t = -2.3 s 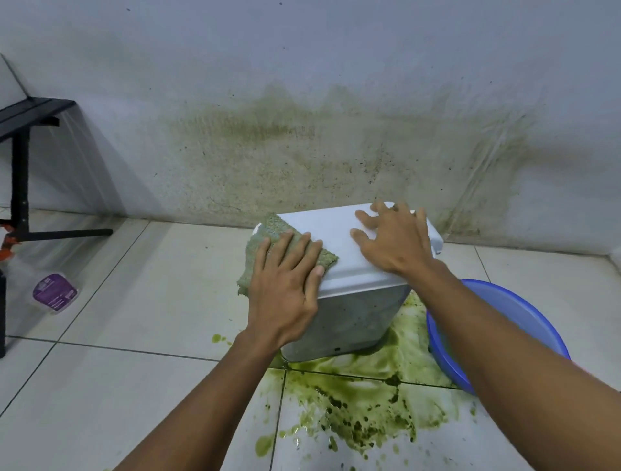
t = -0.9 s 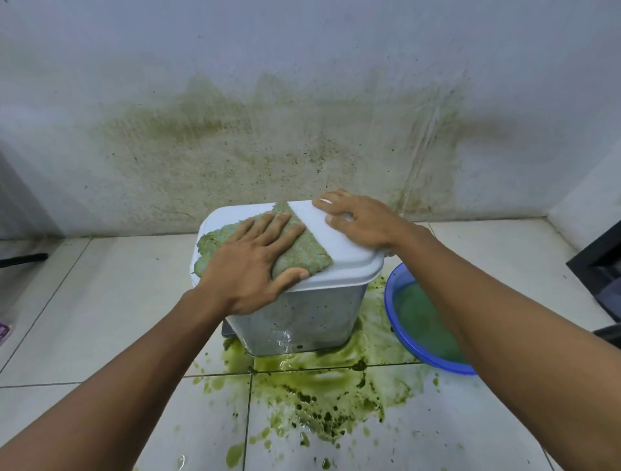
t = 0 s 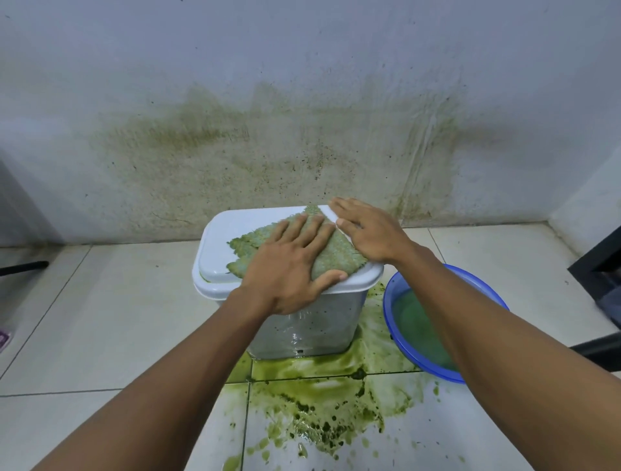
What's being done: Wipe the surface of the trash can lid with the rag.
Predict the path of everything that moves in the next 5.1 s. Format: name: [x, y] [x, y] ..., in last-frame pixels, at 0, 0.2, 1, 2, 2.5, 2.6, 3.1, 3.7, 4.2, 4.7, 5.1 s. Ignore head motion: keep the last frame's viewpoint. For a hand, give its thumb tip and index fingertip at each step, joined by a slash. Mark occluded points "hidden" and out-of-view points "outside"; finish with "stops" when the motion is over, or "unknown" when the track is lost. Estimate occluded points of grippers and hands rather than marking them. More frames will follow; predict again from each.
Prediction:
green cleaning rag: [299, 245] [261, 249] [294, 245] [230, 257] [231, 266] [231, 266] [235, 263] [236, 253] [247, 279] [222, 254] [243, 270]
left hand: [343, 268]/[330, 217] [302, 273]/[294, 221] [345, 267]/[327, 219] [250, 270]/[221, 230] [226, 256]/[202, 239] [214, 247]/[199, 238] [215, 246]/[205, 241] [220, 225]/[215, 217] [265, 280]/[224, 276] [216, 253]/[199, 248] [260, 264]/[217, 270]
right hand: [338, 217]/[331, 199] [339, 218]/[330, 200] [341, 219]/[332, 201] [298, 220]/[299, 196] [268, 228]/[291, 199] [268, 229]/[288, 198] [272, 227]/[292, 200] [274, 224]/[297, 197] [274, 223]/[298, 197] [269, 229]/[294, 202] [272, 224]/[293, 204]

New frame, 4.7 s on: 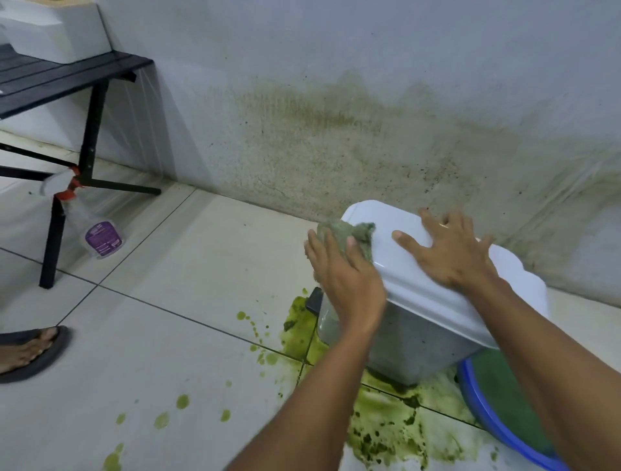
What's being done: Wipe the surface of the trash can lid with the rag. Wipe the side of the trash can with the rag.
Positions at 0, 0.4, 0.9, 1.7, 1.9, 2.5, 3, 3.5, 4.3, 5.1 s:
green cleaning rag: [347, 240] [367, 263] [365, 242] [396, 258] [396, 256] [385, 243] [382, 256] [377, 293] [360, 321] [418, 327]
gray pedal trash can with white lid: [422, 296] [415, 296] [420, 300] [427, 308] [427, 308] [407, 331] [410, 342] [405, 338] stops
left hand: [346, 238]/[324, 226] [388, 263]/[341, 254] [392, 244]/[381, 215] [435, 289]/[436, 243] [429, 282]/[430, 238] [422, 255]/[408, 229] [405, 286]/[408, 243] [405, 312]/[402, 268] [382, 344]/[382, 300] [450, 359]/[456, 316]
right hand: [398, 231]/[422, 211] [403, 227]/[419, 213] [456, 267]/[457, 239] [463, 340]/[479, 285] [469, 333]/[484, 280] [466, 295]/[469, 250] [462, 292]/[462, 249] [461, 271]/[460, 246] [455, 287]/[460, 246] [457, 272]/[461, 247]

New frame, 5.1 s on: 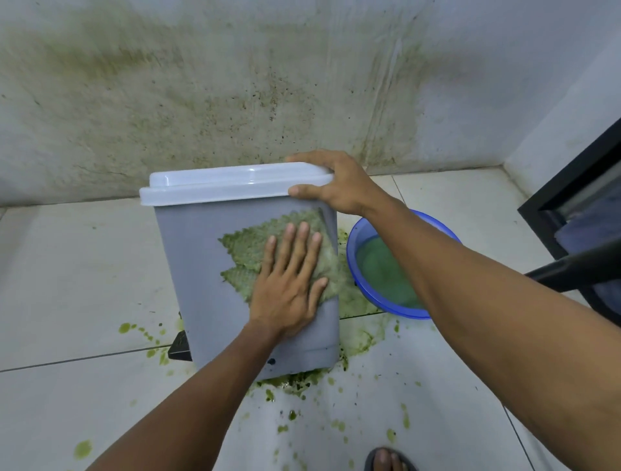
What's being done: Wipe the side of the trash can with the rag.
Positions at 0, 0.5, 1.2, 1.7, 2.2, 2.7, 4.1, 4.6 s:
green cleaning rag: [281, 257] [297, 260] [271, 281] [286, 286] [279, 288] [274, 278] [263, 337] [216, 313]
left hand: [320, 272]/[310, 231] [335, 277]/[333, 236] [304, 299]/[300, 259] [322, 303]/[320, 266] [314, 301]/[307, 264] [304, 291]/[298, 253] [285, 356]/[290, 321] [228, 329]/[232, 290]

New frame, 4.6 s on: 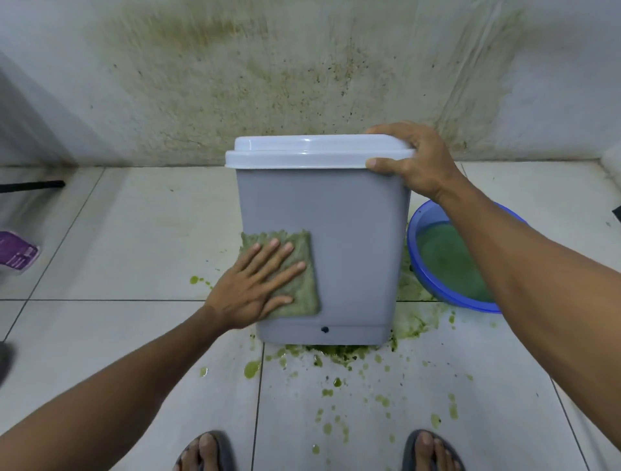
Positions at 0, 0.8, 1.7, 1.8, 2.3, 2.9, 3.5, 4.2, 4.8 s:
green cleaning rag: [281, 273] [278, 231] [274, 305] [272, 282] [255, 219] [245, 179] [241, 182] [275, 206] [267, 277]
gray pedal trash can with white lid: [323, 241] [323, 244] [325, 244] [324, 245] [323, 247] [322, 249] [328, 265] [329, 275] [332, 316]
left hand: [290, 290]/[298, 253] [292, 224]/[254, 203] [274, 282]/[247, 303] [282, 257]/[243, 270] [269, 217]/[226, 207] [227, 135]/[242, 139] [254, 184]/[258, 149] [330, 217]/[323, 166] [332, 309]/[318, 238]
right hand: [368, 160]/[366, 134] [370, 166]/[369, 137] [369, 166]/[370, 136] [369, 165]/[370, 135] [369, 168]/[368, 135] [374, 180]/[374, 143] [379, 210]/[383, 159] [388, 259]/[385, 201] [397, 329]/[395, 277]

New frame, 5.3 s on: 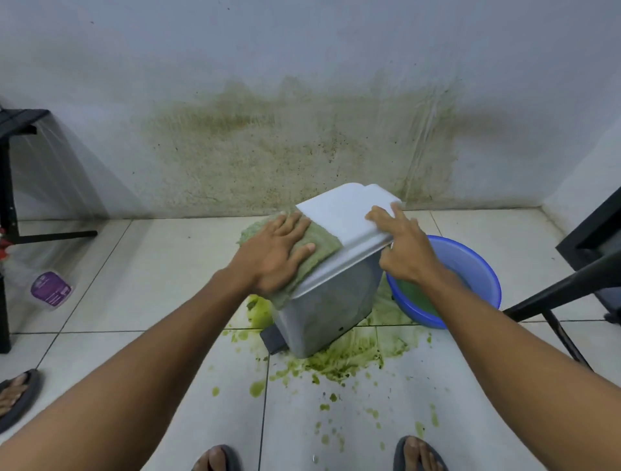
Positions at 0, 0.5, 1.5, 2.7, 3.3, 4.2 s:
green cleaning rag: [291, 250] [284, 233] [311, 245] [314, 223] [309, 211] [326, 242]
gray pedal trash can with white lid: [330, 272] [320, 263] [330, 271] [324, 288] [330, 265] [323, 255]
left hand: [312, 244]/[306, 214] [304, 219]/[290, 195] [321, 228]/[302, 205] [307, 197]/[307, 217] [305, 218]/[299, 194] [356, 267]/[362, 230]
right hand: [395, 251]/[369, 216] [350, 232]/[345, 212] [344, 265]/[341, 238] [355, 259]/[341, 210] [341, 184]/[340, 168] [338, 176]/[340, 164]

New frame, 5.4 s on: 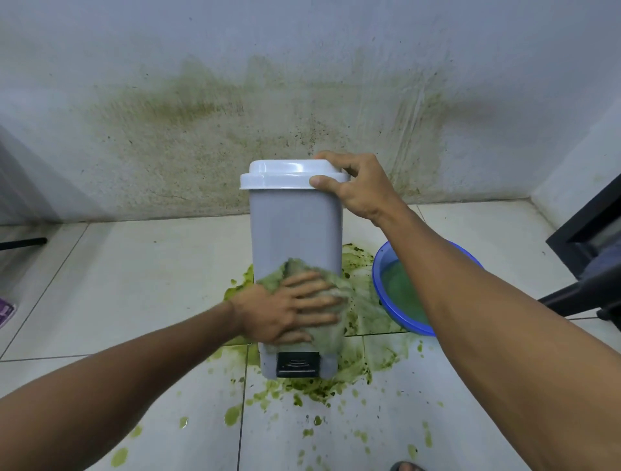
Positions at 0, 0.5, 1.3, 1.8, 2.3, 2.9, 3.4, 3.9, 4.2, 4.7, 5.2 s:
green cleaning rag: [306, 303] [295, 253] [268, 297] [268, 317] [269, 311] [265, 285] [280, 226] [248, 222] [272, 182] [309, 228] [304, 227]
gray pedal trash can with white lid: [297, 267] [295, 268] [297, 267] [297, 267] [297, 263] [298, 261] [300, 270] [298, 278] [301, 284] [328, 291] [325, 288]
left hand: [314, 328]/[339, 302] [311, 264]/[307, 222] [252, 282]/[258, 268] [253, 304]/[259, 289] [254, 298]/[256, 278] [249, 275]/[255, 257] [292, 220]/[246, 201] [212, 205]/[247, 205] [273, 166]/[285, 172] [344, 230]/[332, 197] [333, 232]/[321, 194]
right hand: [313, 178]/[316, 161] [313, 175]/[316, 156] [314, 177]/[312, 160] [313, 176]/[312, 161] [314, 176]/[315, 162] [313, 173]/[315, 158] [313, 182]/[314, 159] [316, 193]/[317, 168] [322, 208]/[322, 180] [367, 252]/[375, 240] [342, 263]/[359, 231]

